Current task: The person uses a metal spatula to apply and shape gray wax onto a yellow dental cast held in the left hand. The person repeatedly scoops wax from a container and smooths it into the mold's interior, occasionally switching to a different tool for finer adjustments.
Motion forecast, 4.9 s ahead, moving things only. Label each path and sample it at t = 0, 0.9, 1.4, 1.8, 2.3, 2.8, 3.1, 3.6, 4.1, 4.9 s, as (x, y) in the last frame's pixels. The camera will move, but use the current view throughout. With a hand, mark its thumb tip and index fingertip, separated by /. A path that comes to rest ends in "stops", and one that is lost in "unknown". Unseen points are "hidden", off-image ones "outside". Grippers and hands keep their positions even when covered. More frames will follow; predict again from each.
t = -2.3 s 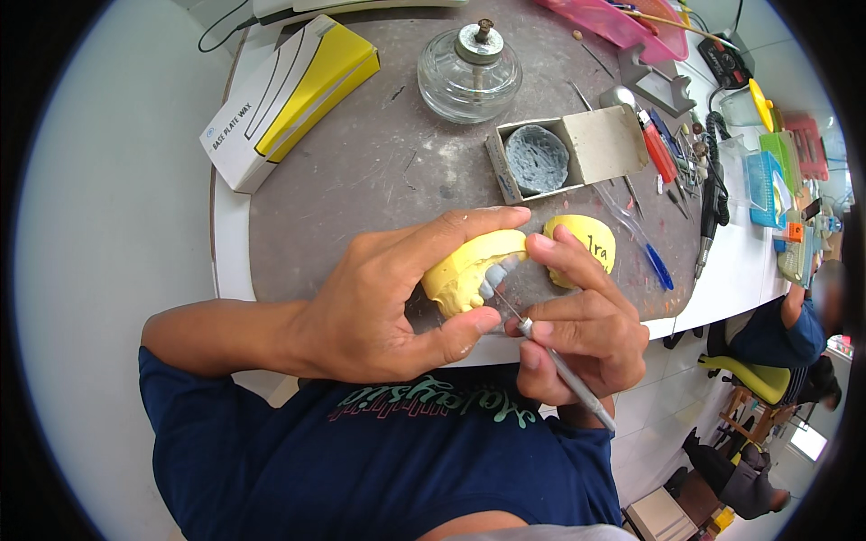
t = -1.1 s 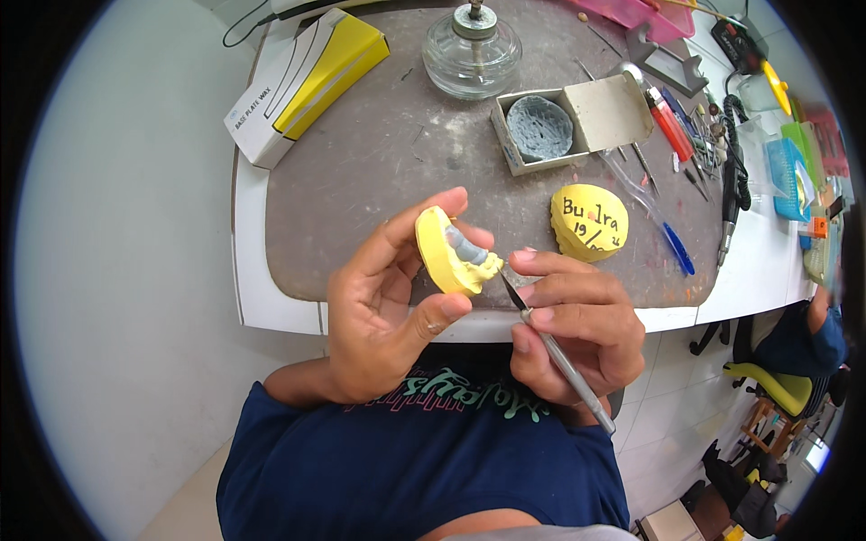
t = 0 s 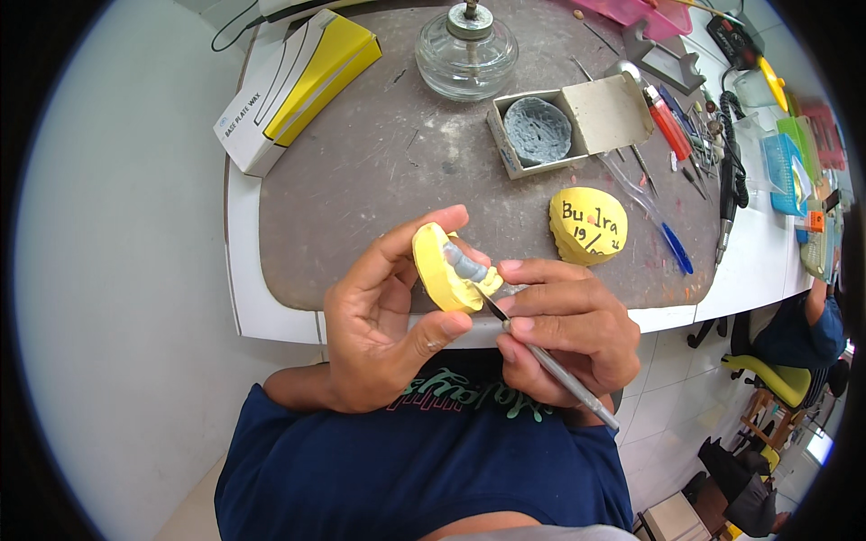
yellow dental cast with gray wax: (451, 269) (438, 269) (437, 269) (437, 269) (439, 271) (438, 273) (439, 273) (439, 269) (446, 247) (447, 257)
metal craft knife: (549, 362) (544, 364) (543, 364) (546, 365) (554, 363) (555, 359) (556, 365) (556, 358) (608, 247) (570, 230)
open cardboard box of gray wax: (566, 126) (566, 126) (566, 126) (566, 126) (566, 126) (566, 126) (566, 126) (566, 126) (566, 126) (548, 140)
left hand: (473, 327)/(445, 212) (460, 317)/(438, 211) (460, 319)/(438, 213) (459, 317)/(434, 215) (459, 317)/(437, 217) (460, 318)/(441, 221) (457, 318)/(441, 218) (459, 320)/(434, 218) (468, 300)/(430, 205) (468, 300)/(437, 222)
right hand: (491, 336)/(519, 318) (480, 334)/(505, 317) (484, 332)/(504, 316) (487, 334)/(510, 320) (488, 332)/(512, 319) (493, 326)/(514, 316) (491, 330)/(512, 319) (496, 323)/(520, 304) (567, 208)/(582, 184) (543, 207)/(538, 179)

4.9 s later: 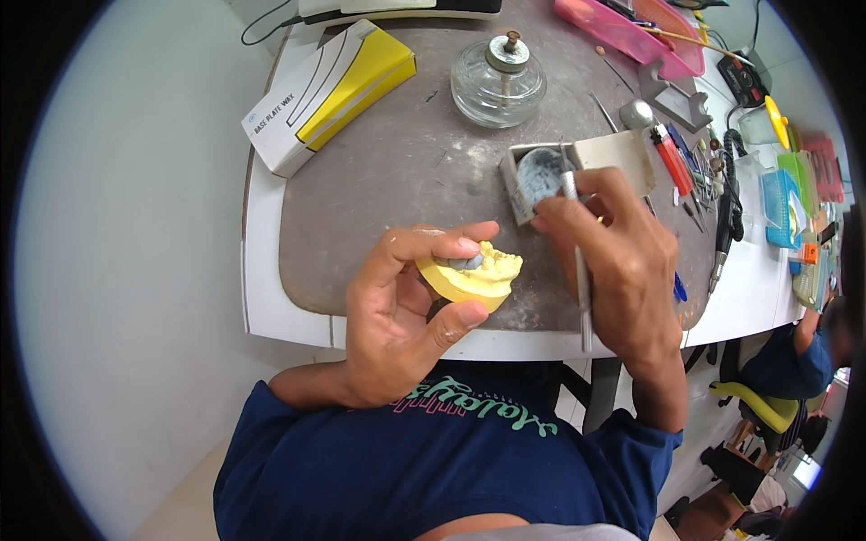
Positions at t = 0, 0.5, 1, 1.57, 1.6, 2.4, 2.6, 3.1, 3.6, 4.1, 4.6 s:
yellow dental cast with gray wax: (471, 275) (443, 277) (444, 282) (415, 273) (414, 275) (433, 333) (432, 343) (436, 343) (428, 328) (422, 328) (428, 305)
metal craft knife: (579, 257) (608, 286) (558, 342) (579, 385) (582, 384) (527, 416) (516, 417) (521, 411) (543, 397) (560, 393) (520, 359)
open cardboard box of gray wax: (567, 173) (541, 182) stops
left hand: (487, 315)/(464, 242) (472, 321)/(436, 241) (452, 305)/(443, 257) (447, 305)/(389, 217) (446, 308)/(389, 218) (370, 338)/(471, 259) (373, 356)/(473, 258) (381, 373)/(473, 258) (390, 343)/(447, 249) (417, 356)/(427, 259) (441, 348)/(406, 267)
right hand: (555, 234)/(554, 208) (572, 270)/(593, 248) (542, 312)/(552, 317) (555, 352)/(563, 345) (559, 355)/(568, 345) (492, 376)/(514, 375) (484, 392)/(509, 377) (484, 383)/(506, 374) (511, 364)/(539, 358) (522, 366)/(555, 354) (453, 328)/(492, 296)

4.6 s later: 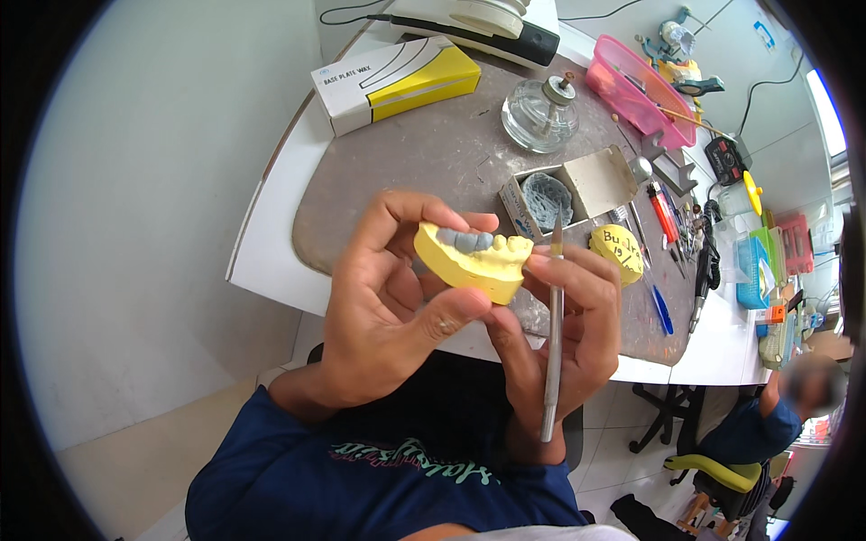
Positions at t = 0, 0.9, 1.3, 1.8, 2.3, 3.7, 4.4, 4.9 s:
yellow dental cast with gray wax: (472, 260) (472, 252) (476, 247) (472, 247) (473, 247) (545, 149) (522, 150) (513, 127)
metal craft knife: (555, 331) (540, 370) (519, 372) (516, 373) (517, 370) (665, 210) (661, 200) (656, 189)
clear and blue toothbrush: (651, 280) (651, 280) (651, 280) (651, 280) (651, 280) (651, 280) (620, 179) (673, 152)
left hand: (485, 301)/(461, 216) (490, 304)/(461, 189) (486, 308)/(468, 193) (484, 308)/(464, 195) (481, 311)/(464, 190) (559, 167)/(556, 120) (536, 203)/(553, 120) (530, 172)/(539, 90)
right hand: (482, 301)/(540, 256) (500, 332)/(545, 313) (479, 338)/(515, 331) (472, 335)/(502, 330) (475, 332)/(503, 329) (668, 245)/(676, 226) (642, 227)/(650, 190) (690, 198)/(688, 170)

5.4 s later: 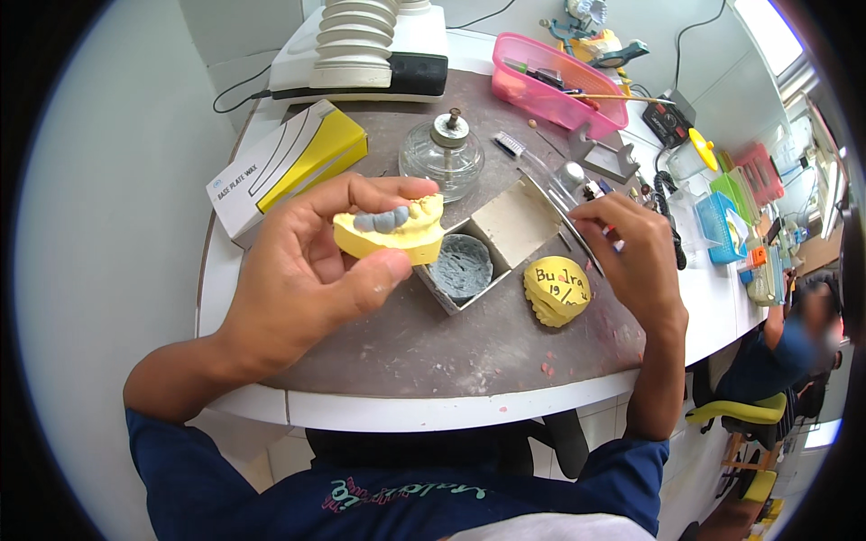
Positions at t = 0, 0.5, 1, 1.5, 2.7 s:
yellow dental cast with gray wax: (391, 231) (388, 217) (405, 207) (449, 324) (383, 191)
thin metal wax spatula: (560, 216) (594, 204) (598, 127) (563, 142) (574, 148)
left hand: (397, 264)/(407, 215) (406, 255)/(404, 207) (406, 228)/(403, 183) (452, 320)/(482, 294) (377, 199)/(390, 155)
right hand: (586, 225)/(583, 216) (615, 213)/(600, 188) (592, 124)/(575, 102) (554, 138)/(542, 121) (567, 152)/(558, 133)

